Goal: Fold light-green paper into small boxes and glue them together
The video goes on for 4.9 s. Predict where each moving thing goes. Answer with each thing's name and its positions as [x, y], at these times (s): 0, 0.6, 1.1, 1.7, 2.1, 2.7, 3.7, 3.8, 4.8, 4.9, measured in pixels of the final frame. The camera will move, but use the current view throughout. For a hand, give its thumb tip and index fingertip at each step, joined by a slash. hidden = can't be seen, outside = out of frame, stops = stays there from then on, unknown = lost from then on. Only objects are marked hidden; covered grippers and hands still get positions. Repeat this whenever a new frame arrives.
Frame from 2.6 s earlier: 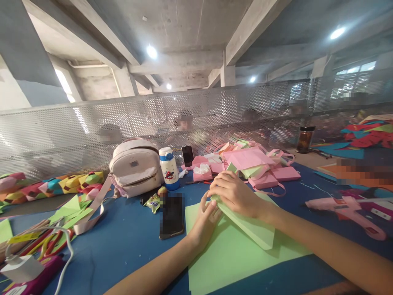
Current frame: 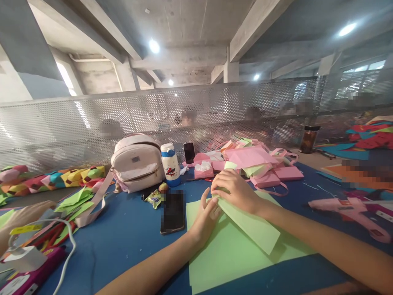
folded light-green paper: [246, 219] [243, 215] [244, 214] [244, 216] [244, 215] [237, 207] [228, 195] [229, 195] [256, 218] [257, 219]
left hand: [217, 196]/[214, 186] [215, 195]/[212, 187] [215, 195]/[212, 185] [216, 195]/[214, 188] [216, 195]/[213, 185] [212, 192]/[214, 188] [218, 197]/[208, 184] [220, 199]/[209, 183] [232, 218]/[231, 193] [231, 218]/[233, 197]
right hand: [212, 190]/[213, 194] [216, 177]/[219, 183] [219, 177]/[220, 184] [208, 188]/[210, 194] [196, 167]/[206, 172] [198, 154]/[198, 150] [235, 201]/[240, 196] [235, 199]/[240, 198] [230, 203]/[233, 212] [229, 204]/[233, 213]

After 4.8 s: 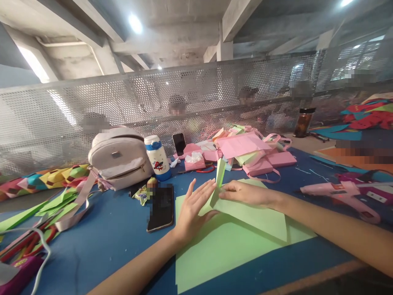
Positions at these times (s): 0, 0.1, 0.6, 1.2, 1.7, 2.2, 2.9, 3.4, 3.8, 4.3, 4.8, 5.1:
folded light-green paper: [244, 211] [245, 212] [246, 215] [246, 211] [248, 212] [244, 211] [233, 218] [227, 224] [208, 234] [221, 183] [213, 187] [221, 195]
left hand: [220, 212]/[218, 187] [219, 212]/[221, 191] [217, 210]/[223, 199] [215, 211]/[219, 192] [219, 213]/[220, 202] [218, 210]/[212, 183] [201, 186]/[209, 181] [201, 185]/[211, 181] [200, 184]/[208, 183] [174, 178]/[171, 156] [208, 198]/[215, 201] [213, 203]/[213, 210]
right hand: [217, 198]/[221, 205] [215, 199]/[221, 206] [218, 202]/[219, 203] [223, 204]/[216, 204] [226, 210]/[220, 209] [228, 205]/[215, 199] [214, 183]/[220, 194] [213, 184]/[213, 189] [213, 185]/[210, 188] [234, 187]/[236, 190] [235, 191]/[240, 200] [241, 204]/[230, 200]

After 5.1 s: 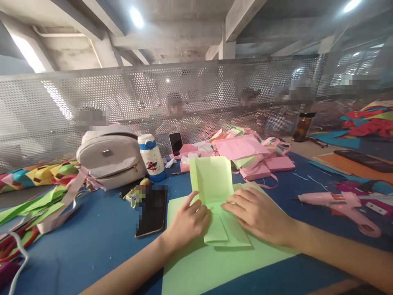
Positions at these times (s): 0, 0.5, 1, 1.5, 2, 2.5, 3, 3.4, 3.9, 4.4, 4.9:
folded light-green paper: [216, 202] [211, 205] [211, 204] [210, 203] [210, 201] [209, 201] [206, 195] [208, 194] [206, 185] [205, 182] [203, 190]
left hand: [207, 210]/[207, 217] [204, 215]/[204, 222] [210, 221]/[213, 221] [215, 227]/[216, 221] [212, 221]/[214, 220] [204, 213]/[206, 217] [200, 211]/[206, 215] [199, 208]/[204, 212] [198, 209]/[203, 211] [193, 201]/[191, 178] [199, 204]/[202, 198]
right hand: [236, 212]/[224, 207] [231, 215]/[220, 215] [223, 213]/[216, 216] [224, 210]/[218, 217] [227, 207]/[222, 215] [228, 205]/[226, 217] [228, 208]/[224, 212] [227, 205]/[225, 210] [228, 203]/[227, 209] [224, 196]/[221, 176] [220, 202]/[217, 197]

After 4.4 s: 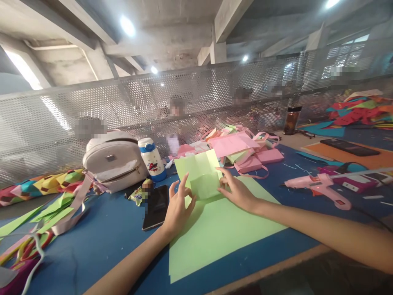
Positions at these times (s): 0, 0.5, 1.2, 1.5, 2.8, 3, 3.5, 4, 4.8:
folded light-green paper: [201, 176] [200, 184] [199, 182] [197, 185] [199, 185] [199, 186] [199, 185] [199, 183] [199, 187]
left hand: [192, 194]/[188, 173] [197, 196]/[200, 190] [197, 199]/[200, 197] [196, 198]/[199, 200] [202, 195]/[201, 202] [199, 195]/[200, 201] [196, 202]/[200, 203] [193, 204]/[198, 208] [195, 210]/[198, 199]
right hand: [219, 188]/[215, 170] [216, 193]/[213, 189] [217, 194]/[212, 191] [216, 193]/[212, 193] [206, 194]/[208, 196] [210, 195]/[210, 194] [214, 196]/[211, 198] [217, 196]/[212, 198] [219, 200]/[211, 195]

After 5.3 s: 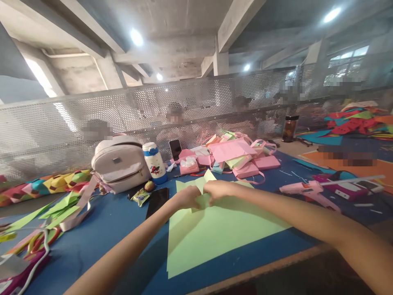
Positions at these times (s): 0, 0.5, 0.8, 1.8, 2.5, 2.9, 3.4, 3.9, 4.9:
folded light-green paper: [198, 190] [199, 195] [200, 196] [198, 191] [199, 194] [199, 193] [197, 192] [197, 188] [202, 165]
left hand: [199, 208]/[198, 203] [196, 219]/[195, 213] [195, 224]/[195, 213] [196, 221]/[201, 212] [202, 224]/[196, 216] [199, 218]/[200, 215] [200, 208]/[195, 216] [200, 200]/[193, 211] [190, 186]/[198, 185]
right hand: [212, 207]/[206, 198] [218, 210]/[210, 204] [222, 211]/[212, 204] [211, 211]/[204, 209] [219, 206]/[217, 206] [222, 199]/[218, 203] [208, 196]/[204, 200] [212, 191]/[208, 195] [216, 165]/[226, 140]

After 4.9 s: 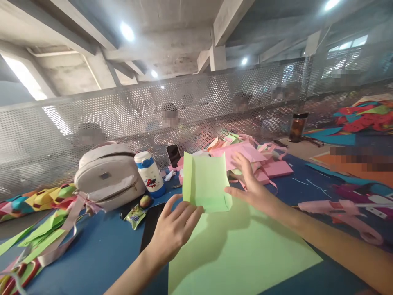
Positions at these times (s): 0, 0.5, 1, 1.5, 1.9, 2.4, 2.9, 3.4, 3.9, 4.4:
folded light-green paper: [207, 184] [217, 192] [211, 208] [197, 201] [198, 202] [209, 198] [210, 200] [216, 202] [211, 200] [213, 200]
left hand: [193, 213]/[203, 210] [198, 211]/[194, 193] [207, 217]/[211, 220] [201, 214]/[203, 216] [203, 219]/[206, 223] [208, 228]/[211, 207] [213, 235]/[213, 206] [215, 235]/[213, 207] [198, 226]/[205, 203] [211, 234]/[217, 210]
right hand: [224, 185]/[234, 150] [227, 204]/[219, 195] [230, 218]/[216, 211] [217, 223]/[216, 198] [209, 245]/[214, 234] [208, 241]/[211, 231] [211, 244]/[205, 233] [212, 246]/[209, 234] [213, 245]/[211, 234] [213, 241]/[208, 227]

